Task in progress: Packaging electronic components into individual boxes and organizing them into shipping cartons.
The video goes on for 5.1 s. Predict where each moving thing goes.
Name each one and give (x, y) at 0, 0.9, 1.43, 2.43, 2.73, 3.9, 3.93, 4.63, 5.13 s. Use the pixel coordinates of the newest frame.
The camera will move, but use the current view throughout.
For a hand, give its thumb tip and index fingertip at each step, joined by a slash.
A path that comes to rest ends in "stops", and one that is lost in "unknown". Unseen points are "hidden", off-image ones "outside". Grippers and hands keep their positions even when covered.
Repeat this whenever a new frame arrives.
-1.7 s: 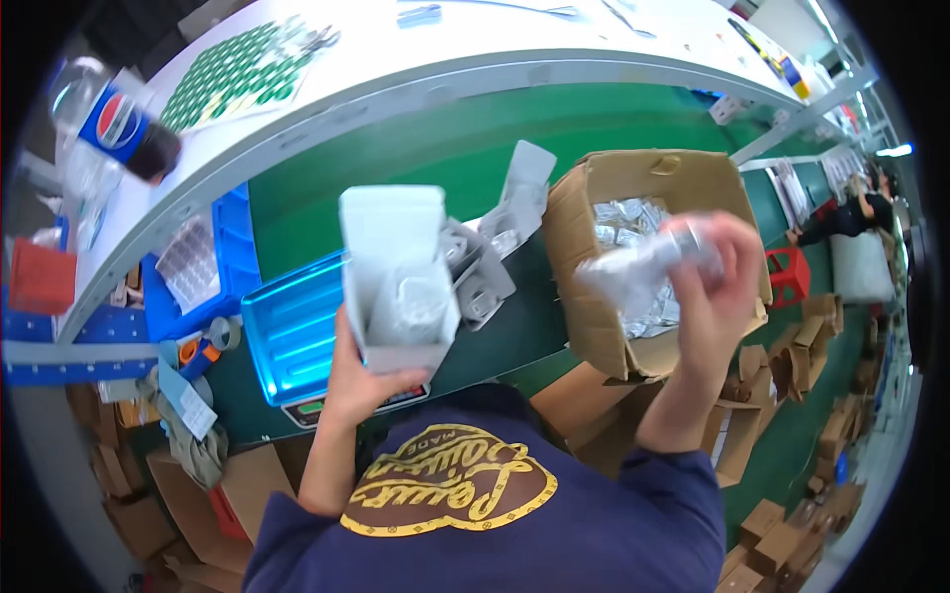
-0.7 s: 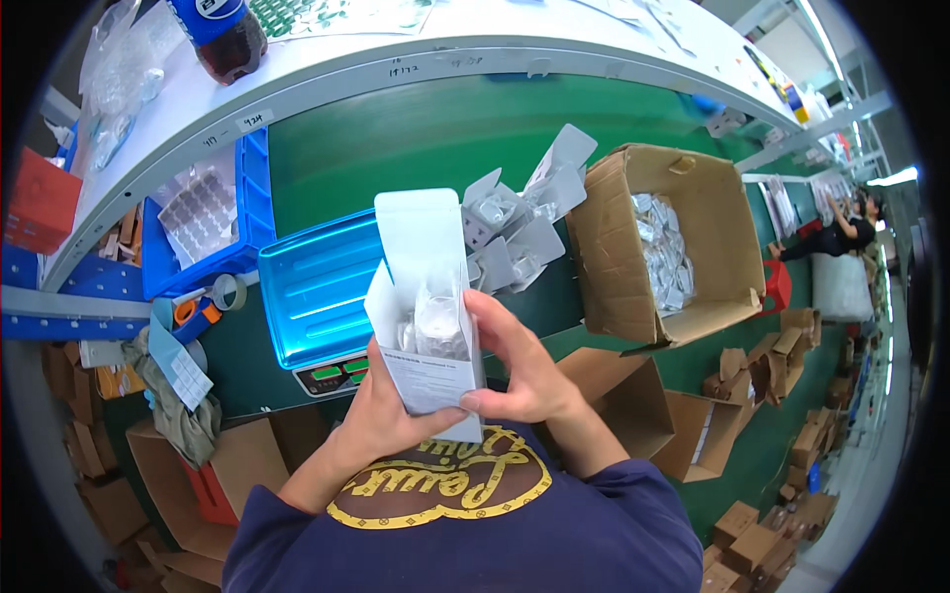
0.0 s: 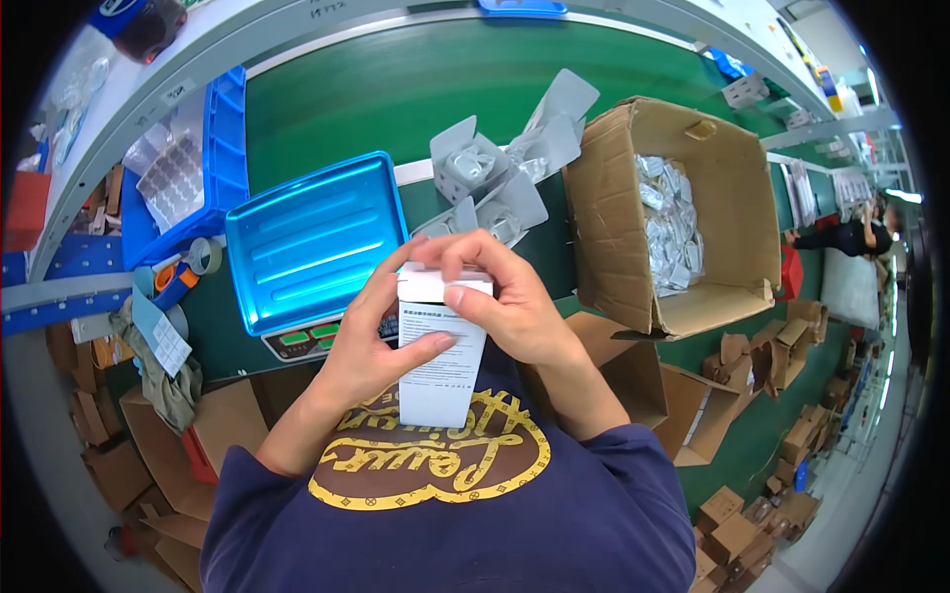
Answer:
small white product box: (441, 348) (257, 267) (250, 256) stops
small white product box: (442, 228) (442, 228) (442, 228) (419, 257) (449, 298) (464, 259) (464, 257) (437, 321) (420, 322)
bagged white cable: hidden hidden hidden (669, 260) (636, 281) (454, 232) (460, 236) hidden hidden
left hand: (446, 344)/(431, 283) (248, 234)/(245, 218) (411, 298)/(403, 215) (399, 266)/(383, 217) (439, 276)/(426, 277) (418, 279)/(401, 212) (430, 302)/(404, 209) (431, 275)/(419, 266) (417, 292)/(390, 238)
right hand: (448, 297)/(438, 280) (497, 234)/(509, 207) (642, 277)/(644, 251) (658, 235)/(667, 226) (634, 277)/(650, 252) (449, 319)/(499, 206) (454, 325)/(504, 204) (448, 241)/(438, 218) (433, 280)/(409, 258)

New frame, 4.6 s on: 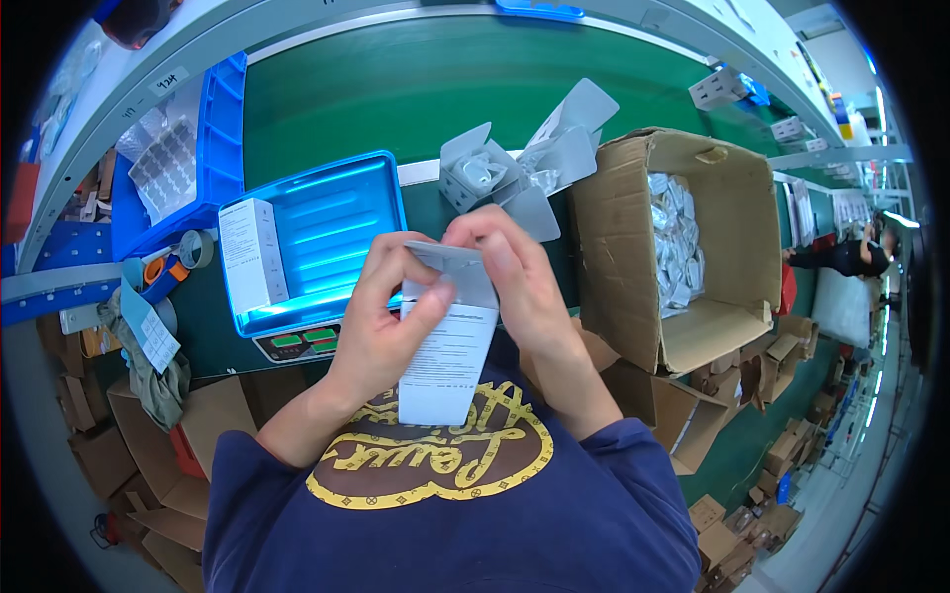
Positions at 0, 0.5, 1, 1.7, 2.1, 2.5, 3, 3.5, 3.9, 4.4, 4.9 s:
small white product box: (445, 341) (427, 342) (365, 300) (285, 246) stops
small white product box: (475, 172) (475, 172) (475, 172) (475, 172) (475, 172) (483, 175) (425, 181) (385, 269) (435, 284) (462, 282) (450, 302)
bagged white cable: hidden hidden hidden hidden hidden hidden hidden (680, 263) (585, 221) (574, 274) (471, 320)
left hand: (440, 291)/(427, 280) (424, 308)/(398, 248) (318, 244)/(315, 229) (278, 238)/(238, 210) (460, 205)/(458, 136) (462, 211)/(489, 152) (451, 182)/(408, 137) (433, 317)/(373, 221) (450, 337)/(412, 237) (465, 346)/(435, 254) (467, 362)/(437, 261)
right hand: (464, 259)/(453, 232) (444, 298)/(418, 272) (355, 295)/(371, 218) (474, 368)/(436, 299) (643, 310)/(643, 280) (601, 270)/(599, 244) (619, 246)/(617, 234) (684, 237)/(686, 232) (638, 229)/(669, 188) (607, 277)/(642, 235) (451, 376)/(480, 300)

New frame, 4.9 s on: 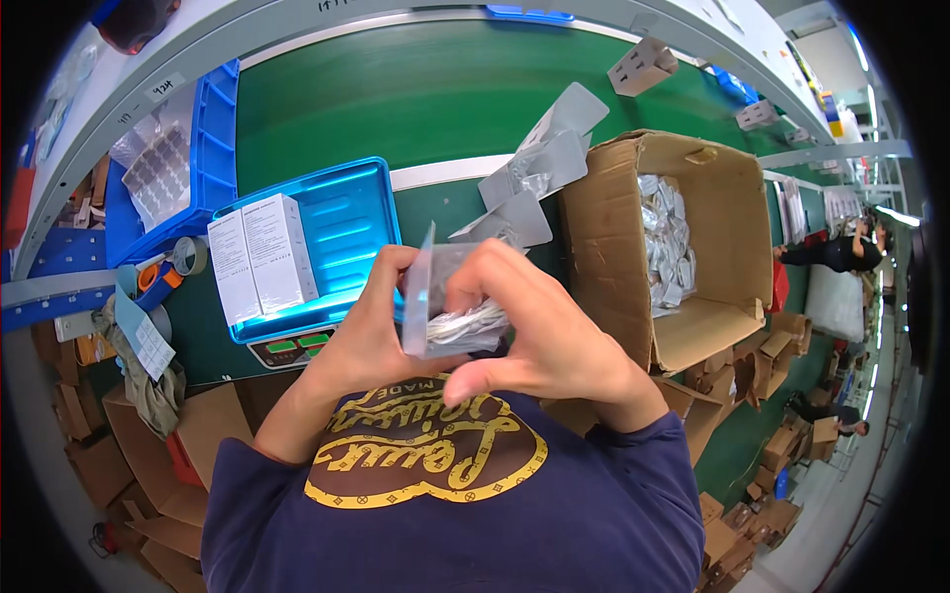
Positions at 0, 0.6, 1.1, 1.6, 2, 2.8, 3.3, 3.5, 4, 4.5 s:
small white product box: (445, 304) (432, 304) (411, 301) (435, 302) (435, 321) (423, 330) (415, 333) (419, 333) (422, 331) (345, 276)
bagged white cable: (466, 322) (439, 313) (412, 320) hidden hidden hidden hidden hidden hidden hidden
bagged white cable: hidden (499, 392) (499, 360) (482, 352) (488, 313) (480, 357) (478, 356) (477, 348) (482, 355) (409, 353)
left hand: (463, 363)/(431, 264) (439, 362)/(403, 263) (413, 372)/(396, 262) (412, 303)/(387, 241) (432, 321)/(422, 271) (427, 328)/(390, 239) (424, 339)/(396, 233) (429, 334)/(403, 232) (436, 335)/(410, 243) (332, 244)/(312, 210)
right hand: (448, 377)/(475, 301) (483, 400)/(441, 345) (486, 376)/(452, 307) (457, 326)/(483, 227) (449, 298)/(447, 250) (444, 306)/(418, 275) (447, 302)/(419, 267) (449, 276)/(416, 256) (450, 286)/(422, 265) (370, 306)/(386, 237)

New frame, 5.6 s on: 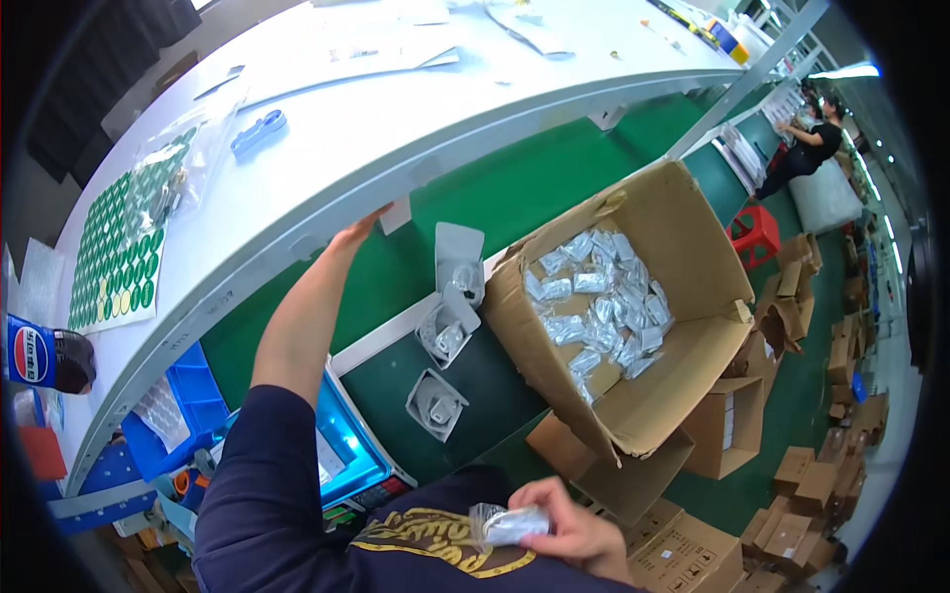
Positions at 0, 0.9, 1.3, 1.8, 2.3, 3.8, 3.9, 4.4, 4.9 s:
small white product box: (395, 215) (307, 514) (373, 545) (372, 525) (380, 527) (323, 433) stops
small white product box: (436, 405) (436, 405) (436, 405) (436, 405) (436, 405) (436, 405) (444, 399) (424, 436) (400, 422)
bagged white cable: (509, 525) (414, 535) (367, 534) hidden hidden hidden hidden hidden hidden
bagged white cable: hidden hidden hidden hidden hidden hidden hidden (631, 313) (403, 432)
left hand: (397, 205)/(378, 214) (367, 486)/(286, 441) (412, 548)/(342, 546) (382, 482)/(363, 450) (390, 497)/(363, 450) (456, 435)/(417, 371) (458, 429)/(421, 381) (438, 452)/(383, 417) (434, 435)/(373, 420)
right hand: (517, 536)/(524, 497) (390, 499)/(365, 419) (423, 550)/(411, 537) (382, 466)/(389, 453) (397, 479)/(378, 474) (571, 357)/(587, 320) (567, 346)/(583, 317) (645, 302)/(654, 284) (391, 427)/(403, 419)

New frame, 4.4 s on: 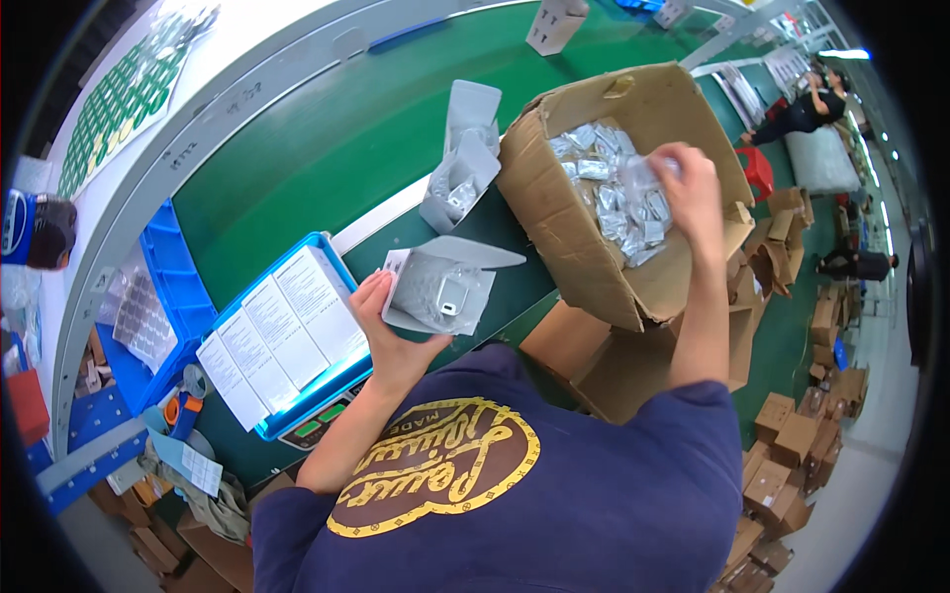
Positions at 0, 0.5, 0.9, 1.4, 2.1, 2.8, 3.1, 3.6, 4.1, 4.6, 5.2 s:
small white product box: (438, 289) (410, 274) (407, 306) (410, 367) (419, 389) (380, 391) (245, 358) (241, 355) stops
small white product box: (472, 126) (472, 126) (472, 126) (472, 126) (472, 126) (472, 126) (472, 126) (472, 126) (472, 126) (358, 113) (360, 361)
bagged white cable: (641, 181) (419, 275) (386, 329) (393, 397) hidden hidden hidden hidden hidden hidden hidden
bagged white cable: hidden hidden hidden hidden hidden hidden hidden hidden (653, 212) (541, 171) (369, 313)
left hand: (446, 325)/(389, 280) (442, 304)/(379, 283) (449, 346)/(366, 316) (422, 435)/(360, 345) (414, 381)/(372, 327) (339, 366)/(322, 340) (192, 336)/(191, 317) (354, 180)/(350, 135) (435, 144)/(454, 115) (333, 151)/(338, 135) (400, 368)/(366, 373)
right hand: (655, 169)/(663, 155) (405, 271)/(420, 257) (427, 356)/(447, 289) (451, 438)/(439, 339) (407, 358)/(392, 339) (382, 373)/(365, 330) (607, 150)/(604, 131) (586, 235)/(589, 208) (663, 195)/(661, 181) (571, 169)/(606, 140) (424, 377)/(391, 314)

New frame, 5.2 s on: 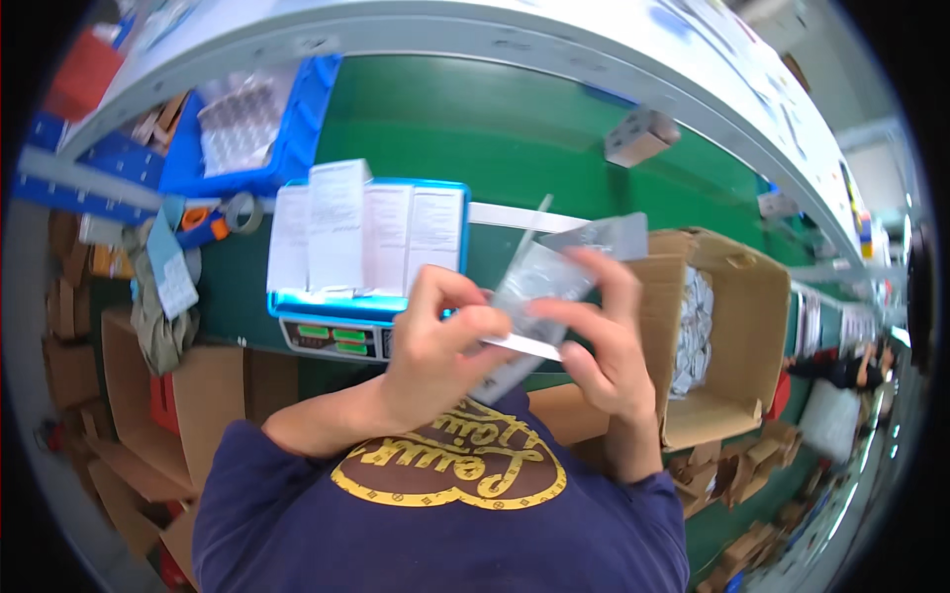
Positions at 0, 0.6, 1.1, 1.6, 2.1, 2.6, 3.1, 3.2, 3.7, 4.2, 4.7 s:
small white product box: (522, 314) (502, 330) (496, 373) (517, 367) (524, 372) (507, 377) (513, 335) (528, 326) (503, 290) stops
small white product box: (640, 138) (640, 138) (640, 138) (640, 138) (640, 138) (640, 138) (640, 138) (640, 138) (540, 131) (562, 143) (571, 185)
left hand: (515, 343)/(504, 327) (539, 374)/(517, 274) (534, 343)/(530, 301) (523, 360)/(510, 282) (533, 368)/(533, 278) (519, 367)/(520, 279) (513, 307)/(510, 247) (516, 248)/(516, 181) (517, 113)/(507, 100) (536, 158)/(547, 120) (538, 220)/(556, 142)
right hand: (542, 364)/(550, 299) (521, 371)/(579, 295) (562, 311)/(556, 293) (550, 317)/(530, 293) (552, 337)/(528, 310) (542, 341)/(520, 315) (525, 340)/(543, 299) (541, 321)/(549, 300) (652, 423)/(640, 402) (632, 319)/(631, 320) (741, 326)/(775, 324)

